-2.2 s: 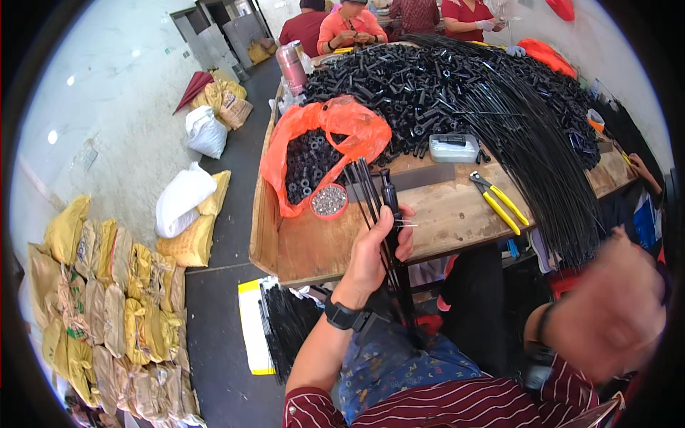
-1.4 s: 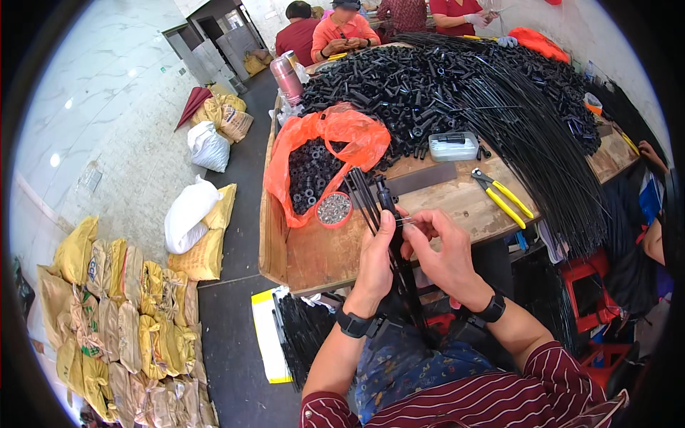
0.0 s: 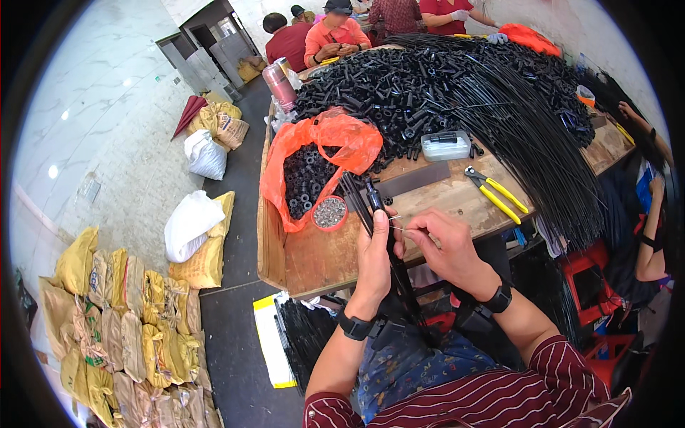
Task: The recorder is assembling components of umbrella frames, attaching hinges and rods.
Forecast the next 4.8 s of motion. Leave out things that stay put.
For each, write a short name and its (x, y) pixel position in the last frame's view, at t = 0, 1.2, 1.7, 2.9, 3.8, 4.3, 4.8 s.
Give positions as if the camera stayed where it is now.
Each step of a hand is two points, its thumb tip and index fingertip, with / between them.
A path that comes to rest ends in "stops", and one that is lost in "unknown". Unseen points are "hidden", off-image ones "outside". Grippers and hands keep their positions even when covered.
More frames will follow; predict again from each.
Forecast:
black umbrella rib assembly: (390, 246) (380, 254) (379, 256) (376, 258) (377, 256) (384, 253) (376, 250)
left hand: (378, 211)/(394, 215) (356, 219)/(384, 222) (361, 223)/(386, 226) (360, 225)/(385, 226) (364, 221)/(389, 224) (370, 218)/(388, 221) (372, 220)/(387, 222)
right hand: (413, 234)/(415, 230) (394, 248)/(395, 243) (389, 252)/(387, 240) (383, 252)/(373, 230) (384, 251)/(384, 248) (400, 242)/(401, 226) (441, 217)/(442, 208)

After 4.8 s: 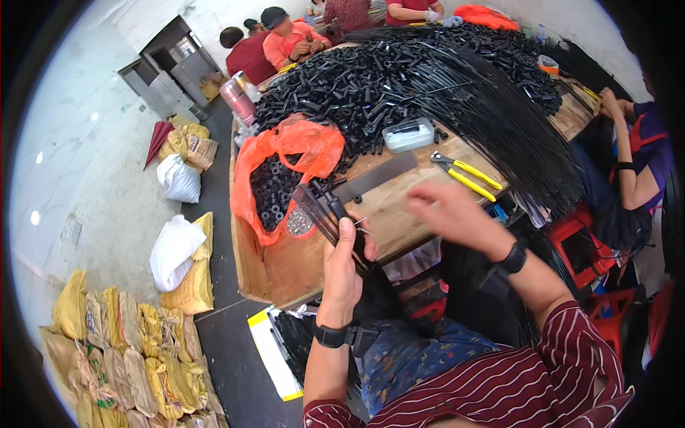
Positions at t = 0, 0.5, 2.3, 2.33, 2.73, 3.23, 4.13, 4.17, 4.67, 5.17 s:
yellow-handled pliers: (466, 174) (459, 175) (410, 270) (411, 269) (411, 235) (407, 234) (411, 244) (410, 244) (416, 242) (421, 248)
left hand: (345, 218)/(361, 218) (342, 215)/(367, 215) (346, 220)/(369, 223) (346, 222)/(369, 224) (344, 219)/(365, 218) (342, 220)/(362, 220) (340, 220)/(362, 219) (340, 220)/(363, 220) (344, 222)/(368, 221) (351, 224)/(375, 223)
right hand: (416, 205)/(416, 196) (457, 189)/(457, 180) (421, 304)/(416, 290) (423, 302)/(416, 285) (438, 250)/(421, 213) (439, 247)/(420, 208) (438, 268)/(421, 250) (438, 264)/(421, 241) (448, 251)/(436, 236) (442, 242)/(427, 256)

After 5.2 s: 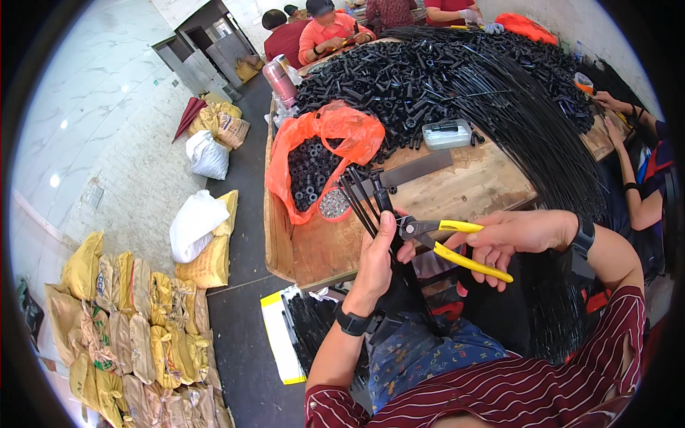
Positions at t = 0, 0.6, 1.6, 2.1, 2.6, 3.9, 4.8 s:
yellow-handled pliers: (451, 241) (452, 240) (453, 227) (461, 224) (452, 236) (447, 225) (441, 247)
left hand: (384, 212)/(406, 215) (377, 210)/(402, 216) (387, 213)/(410, 203) (399, 211)/(419, 208) (400, 211)/(412, 212) (372, 211)/(397, 208) (371, 203)/(396, 220)
right hand: (469, 239)/(452, 252) (463, 245)/(468, 263) (474, 230)/(452, 227) (483, 231)/(461, 225) (470, 247)/(449, 237) (478, 248)/(463, 205) (467, 286)/(458, 251)

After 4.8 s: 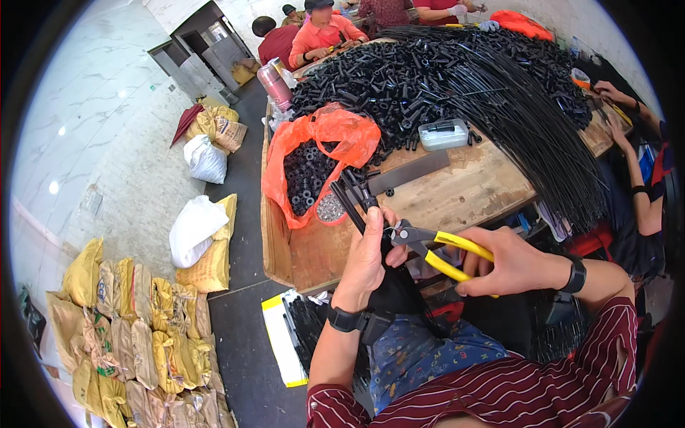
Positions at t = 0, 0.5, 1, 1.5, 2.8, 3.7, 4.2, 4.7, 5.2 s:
yellow-handled pliers: (439, 250) (439, 225) (433, 229) (431, 242) (433, 222) (437, 232) (444, 250) (441, 257) (437, 261)
left hand: (367, 207)/(393, 224) (361, 210)/(390, 217) (360, 208)/(390, 215) (361, 208)/(392, 214) (362, 208)/(388, 214) (368, 205)/(397, 214) (371, 208)/(406, 222) (374, 209)/(409, 227) (364, 207)/(399, 223)
right hand: (466, 289)/(456, 254) (476, 233)/(459, 208) (466, 249)/(454, 208) (460, 272)/(445, 242) (469, 242)/(457, 201) (456, 248)/(449, 212) (455, 247)/(434, 260) (455, 258)/(433, 284) (447, 261)/(430, 287)

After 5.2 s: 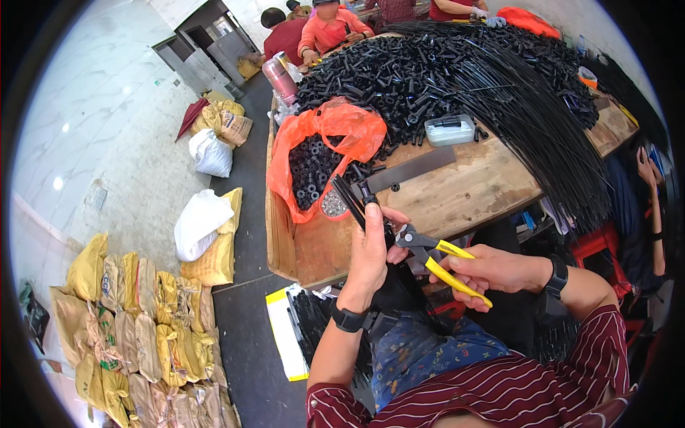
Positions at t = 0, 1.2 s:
black umbrella rib assembly: (385, 241) (368, 247)
yellow-handled pliers: (441, 258) (422, 240)
left hand: (369, 203)/(404, 219) (351, 212)/(383, 222)
right hand: (451, 258)/(434, 284) (430, 243)/(414, 244)

